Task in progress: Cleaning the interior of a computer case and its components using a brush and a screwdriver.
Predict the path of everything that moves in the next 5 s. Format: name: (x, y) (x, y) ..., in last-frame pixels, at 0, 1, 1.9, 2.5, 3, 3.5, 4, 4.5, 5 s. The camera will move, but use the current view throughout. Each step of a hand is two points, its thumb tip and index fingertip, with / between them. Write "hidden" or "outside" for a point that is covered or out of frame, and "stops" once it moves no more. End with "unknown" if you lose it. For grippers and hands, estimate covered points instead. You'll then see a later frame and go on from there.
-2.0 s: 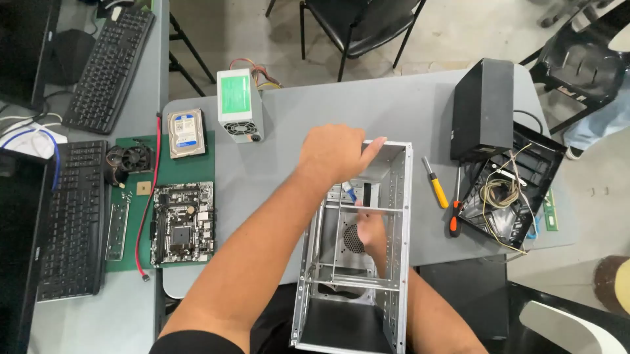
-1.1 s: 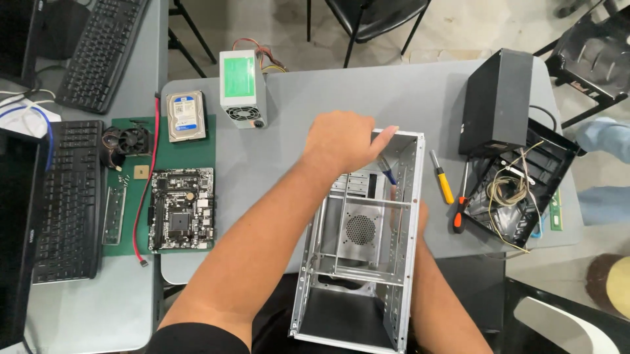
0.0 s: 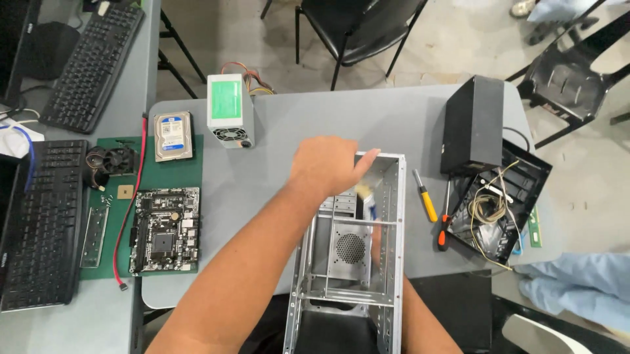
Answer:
open metal computer case: (349, 256) (346, 263) (339, 254) (367, 274) (364, 268) (364, 245) (357, 214) (331, 218) (337, 262)
paintbrush with blue and yellow handle: (369, 203) (408, 222) (508, 209) (492, 172) (499, 145) (571, 204) (458, 198) (378, 140) (289, 194)
left hand: (374, 154)/(346, 163) (365, 155)/(344, 159) (232, 176)/(249, 186) (258, 247)/(281, 263) (252, 259)/(272, 269) (273, 281)/(275, 274) (326, 301)/(328, 311) (283, 292)/(284, 285) (200, 293)/(213, 234)
right hand: (408, 229)/(408, 231) (408, 243)/(399, 251) (498, 235)/(479, 245) (496, 216)/(478, 238) (495, 179)/(476, 197) (530, 237)/(504, 250) (420, 238)/(426, 213) (387, 174)/(403, 176) (322, 198)/(332, 185)

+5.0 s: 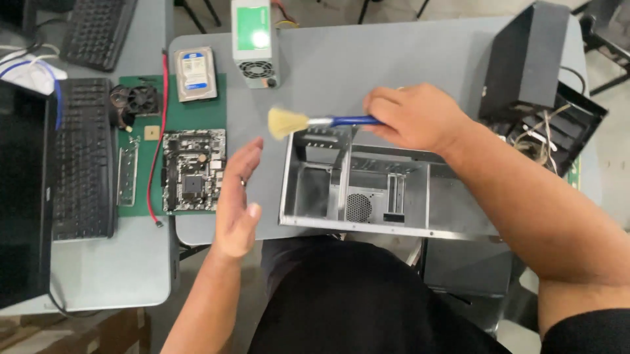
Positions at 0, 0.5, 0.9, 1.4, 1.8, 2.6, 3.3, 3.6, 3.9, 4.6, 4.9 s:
open metal computer case: (384, 187) (408, 188) (384, 183) (383, 182) (383, 187) (389, 188) (388, 185) (387, 187) (384, 177) (363, 154) (362, 150)
paintbrush with blue and yellow handle: (330, 122) outside (556, 261) (448, 203) (438, 190) (433, 187) (428, 184) (466, 196) (459, 231) (488, 207) (487, 198)
left hand: (255, 205)/(260, 153) (394, 178)/(399, 144) (377, 131)/(378, 128) (390, 129)/(363, 133) (380, 125)/(361, 156) (386, 126)/(359, 154) (382, 120)/(365, 150) (384, 121)/(364, 150) (385, 116)/(365, 144) (358, 77)/(342, 109) (355, 73)/(341, 105)
right hand: (365, 125)/(376, 112) outside (555, 274)/(537, 269) (433, 205)/(436, 201) (424, 183)/(425, 185) (419, 190)/(418, 188) (403, 187)/(405, 181) (444, 189)/(433, 194) (470, 224)/(451, 226) (475, 207)/(459, 203) (462, 202)/(456, 194)

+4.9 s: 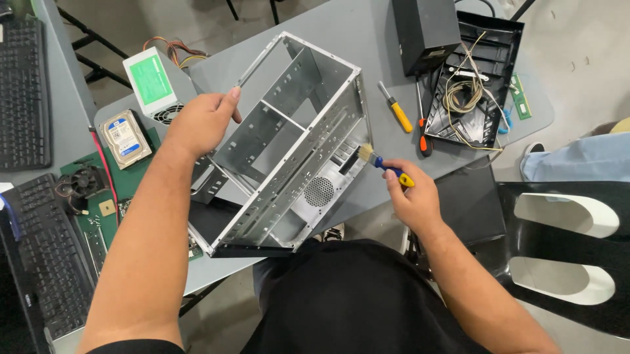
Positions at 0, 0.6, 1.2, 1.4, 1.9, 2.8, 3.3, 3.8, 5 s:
open metal computer case: (281, 155) (294, 167) (292, 169) (296, 167) (293, 167) (274, 175) (265, 165) (253, 182) (275, 184)
paintbrush with blue and yellow handle: (384, 164) (363, 157) (367, 164) (338, 202) (331, 218) (377, 153) (377, 153) (377, 153) hidden
screwdriver with orange and black handle: (421, 124) (421, 124) (421, 124) (421, 124) (421, 124) (421, 124) (417, 129) (417, 154) (355, 201)
left hand: (232, 90)/(240, 122) (257, 114)/(258, 145) (256, 114)/(255, 145) (256, 114)/(255, 145) (255, 113)/(256, 141) (247, 115)/(232, 139) (243, 112)/(236, 114) (368, 281)/(365, 283) (328, 201)/(328, 187)
right hand: (390, 169)/(385, 163) (365, 164)/(371, 164) (370, 164)/(373, 161) (345, 198)/(348, 196) (336, 211)/(338, 210) (382, 188)/(378, 181) (409, 163)/(409, 154) (439, 164)/(444, 152) (352, 203)/(366, 191)

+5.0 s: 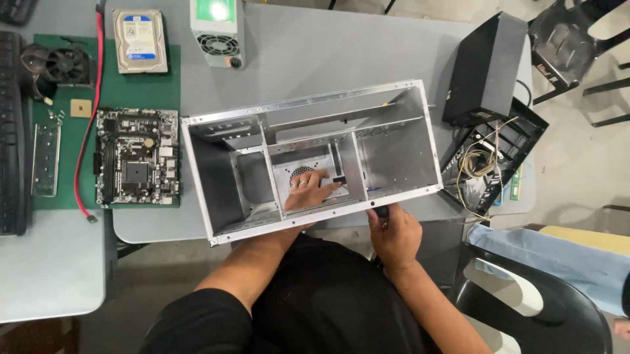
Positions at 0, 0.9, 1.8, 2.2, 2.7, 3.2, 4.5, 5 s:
screwdriver with orange and black handle: (380, 210) (375, 210) (374, 216) (373, 214) (355, 212) (337, 217) (347, 229) (346, 233)
left hand: (337, 198)/(339, 185) (335, 197)/(336, 184) (336, 202)/(339, 187) (334, 200)/(337, 184) (331, 199)/(334, 185) (330, 202)/(337, 185) (323, 213)/(333, 192) (320, 211)/(334, 193)
right hand: (368, 210)/(386, 205) (369, 207)/(382, 215) (366, 214)/(381, 216) (361, 211)/(380, 225) (356, 215)/(366, 219) (342, 221)/(358, 223) (356, 227)/(366, 227) (344, 242)/(366, 223)

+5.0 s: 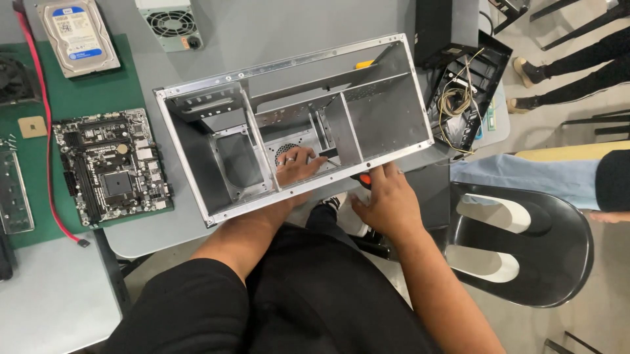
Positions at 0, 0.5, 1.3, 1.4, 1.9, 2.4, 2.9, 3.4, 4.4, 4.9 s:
open metal computer case: (295, 130) (292, 129) (276, 132) (275, 128) (282, 119) (279, 117) (284, 117) (292, 119) (293, 137) (292, 137)
screwdriver with orange and black handle: (363, 179) (364, 178) (391, 190) (392, 189) (394, 178) (392, 175) (383, 168) (386, 163) (401, 170) (399, 173)
left hand: (318, 178)/(327, 157) (319, 177)/(326, 160) (320, 165)/(323, 158) (314, 168)/(320, 162) (330, 161)/(326, 160) (342, 160)/(321, 158) (331, 164)/(324, 158) (329, 162)/(324, 161) (334, 149)/(323, 159) (337, 161)/(326, 164)
right hand: (353, 198)/(371, 174) (354, 188)/(374, 176) (406, 212)/(402, 197) (406, 209)/(404, 195) (402, 193)/(405, 180) (399, 182)/(404, 173) (388, 171)/(397, 164) (390, 163)/(399, 160) (395, 164)/(400, 164) (388, 169)/(399, 169)

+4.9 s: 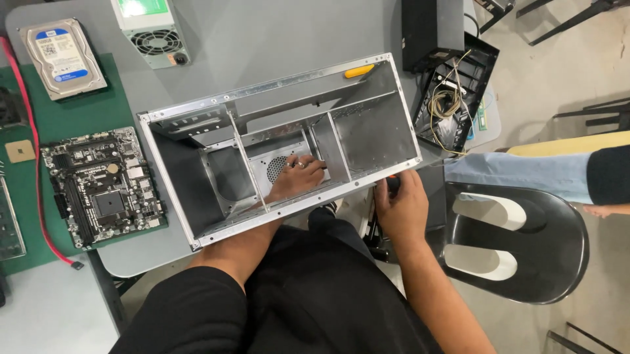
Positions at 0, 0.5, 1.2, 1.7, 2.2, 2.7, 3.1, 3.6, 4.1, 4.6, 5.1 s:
open metal computer case: (282, 150) (275, 148) (277, 144) (278, 145) (278, 145) (278, 146) (276, 146) (270, 151) (278, 160) (272, 143) (274, 141)
screwdriver with orange and black handle: (391, 183) (390, 181) (389, 183) (388, 183) (388, 183) (388, 183) (383, 185) (380, 184) (383, 187) (379, 175) (377, 181)
right hand: (380, 180)/(391, 180) (381, 178)/(388, 179) (379, 180)/(388, 177) (380, 178)/(387, 180) (379, 179)/(387, 178) (380, 179)/(388, 178) (374, 180)/(383, 186) (374, 183)/(384, 166) (374, 187)/(386, 182) (372, 182)/(387, 178) (369, 181)/(390, 178)

